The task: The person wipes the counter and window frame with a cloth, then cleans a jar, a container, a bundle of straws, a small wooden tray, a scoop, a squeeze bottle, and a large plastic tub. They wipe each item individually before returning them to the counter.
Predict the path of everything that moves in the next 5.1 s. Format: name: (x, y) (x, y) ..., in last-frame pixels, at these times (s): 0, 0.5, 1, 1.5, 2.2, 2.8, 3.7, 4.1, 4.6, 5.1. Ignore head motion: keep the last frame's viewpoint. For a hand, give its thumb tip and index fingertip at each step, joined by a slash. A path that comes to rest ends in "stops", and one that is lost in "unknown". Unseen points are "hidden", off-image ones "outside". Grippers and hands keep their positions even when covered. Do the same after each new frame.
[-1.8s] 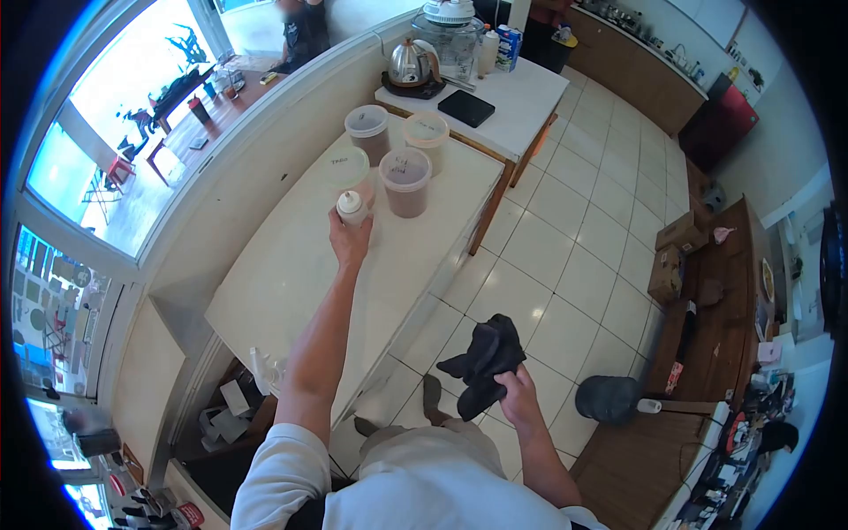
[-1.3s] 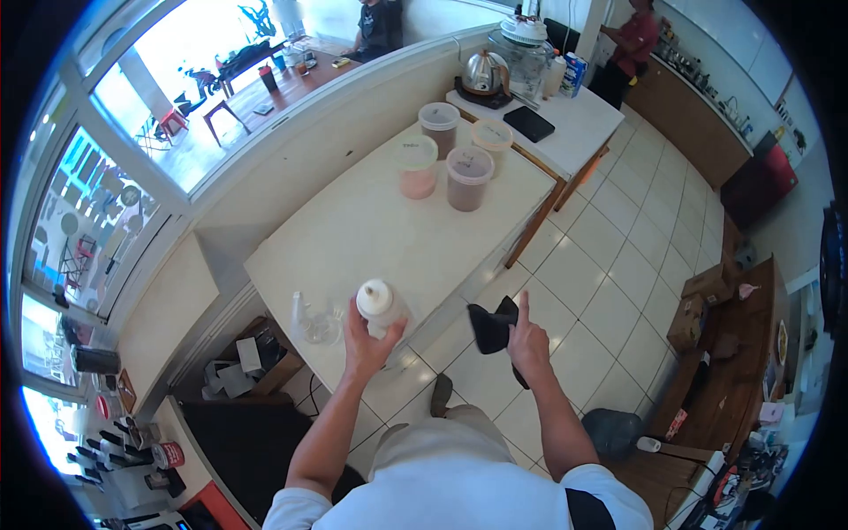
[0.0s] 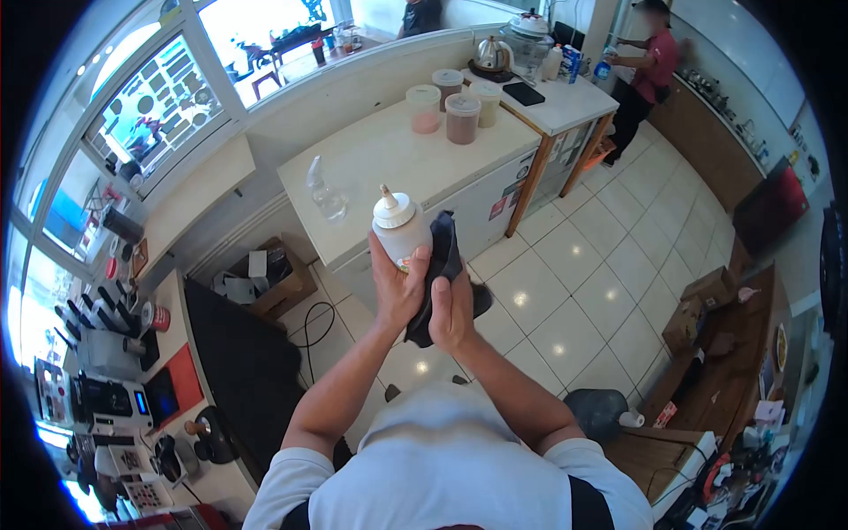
white squeeze bottle: (400, 232) (383, 243) (263, 284) (223, 302) (251, 287) (247, 293) (277, 307) (277, 312) (266, 309) (181, 311)
dark gray cloth: (440, 272) (418, 288) (320, 325) (268, 331) (273, 308) (274, 318) (301, 315) (301, 319) (318, 313) (303, 338)
left hand: (423, 245)/(392, 218) (408, 248)/(356, 238) (270, 295)/(248, 281) (231, 305)/(213, 298) (258, 289)/(242, 284) (252, 295)/(236, 289) (271, 301)/(261, 287) (282, 303)/(259, 291) (241, 301)/(255, 286) (165, 315)/(171, 287)
right hand: (445, 279)/(435, 240) (410, 257)/(403, 263) (305, 286)/(301, 293) (241, 291)/(239, 283) (256, 268)/(254, 256) (261, 290)/(261, 276) (277, 277)/(276, 273) (278, 275)/(275, 274) (296, 260)/(290, 264) (297, 282)/(289, 290)

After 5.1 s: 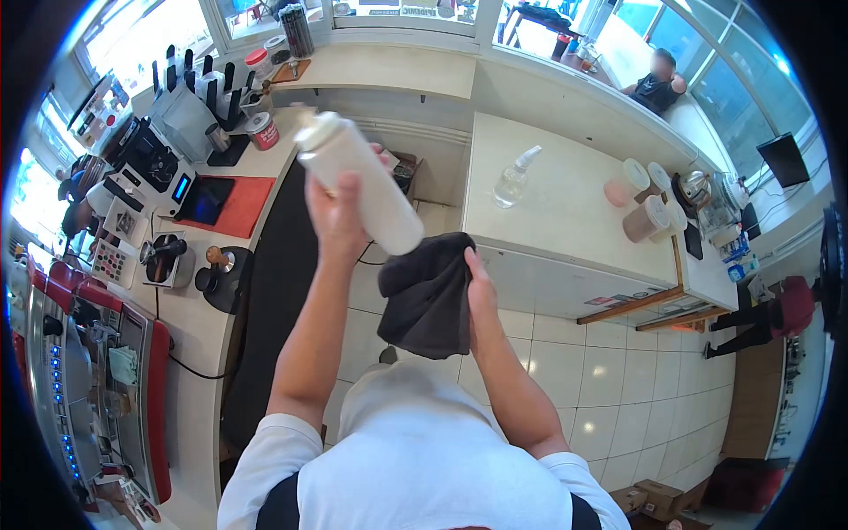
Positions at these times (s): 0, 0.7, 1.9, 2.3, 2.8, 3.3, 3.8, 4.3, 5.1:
white squeeze bottle: (358, 182) (424, 246) (365, 213) (356, 205) (376, 167) (359, 95) (322, 31) (330, 38) (322, 29)
dark gray cloth: (427, 297) (442, 276) (437, 251) (384, 205) (379, 261) (423, 189) (423, 147) (409, 135) (404, 130)
left hand: (345, 173)/(357, 142) (444, 264)/(418, 223) (382, 212)/(363, 183) (369, 217)/(365, 181) (399, 186)/(370, 155) (374, 103)/(344, 94) (336, 33)/(314, 30) (337, 54)/(321, 45) (332, 41)/(315, 40)
right hand: (469, 249)/(450, 245) (462, 241)/(444, 225) (463, 217)/(460, 229) (389, 180)/(391, 180) (414, 199)/(399, 205) (428, 158)/(427, 169) (431, 123)/(435, 130) (420, 111)/(426, 119) (421, 109)/(423, 116)

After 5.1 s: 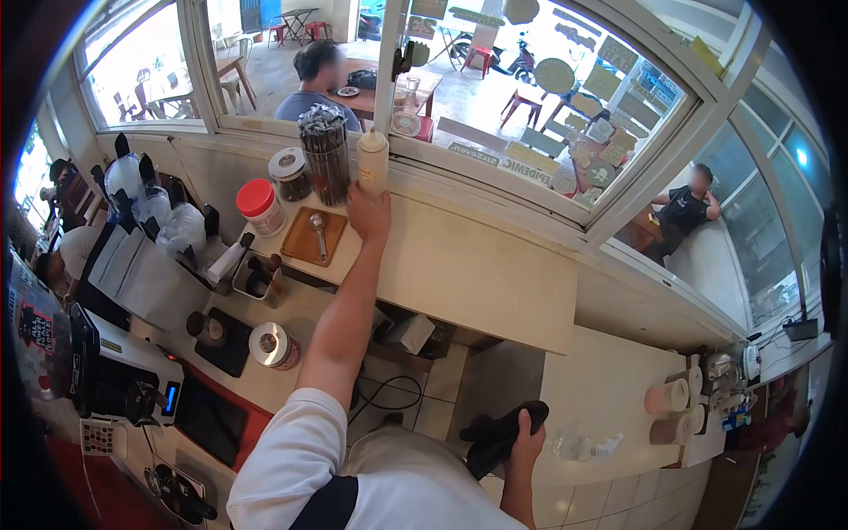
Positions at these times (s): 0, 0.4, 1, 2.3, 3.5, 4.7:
dark gray cloth: (500, 437) (496, 430) (536, 501) outside (666, 478) outside
lidded plastic tub of reddish-brown powder: (670, 431) (670, 431) (670, 431) (672, 429) (660, 492) outside
left hand: (386, 193)/(357, 182) (408, 223)/(387, 210) (551, 486)/(548, 486) (669, 452)/(673, 422) (663, 500)/(673, 482) outside
right hand: (526, 411)/(524, 411) (522, 411)/(515, 412) (538, 504)/(542, 496) outside (667, 479)/(672, 463) outside

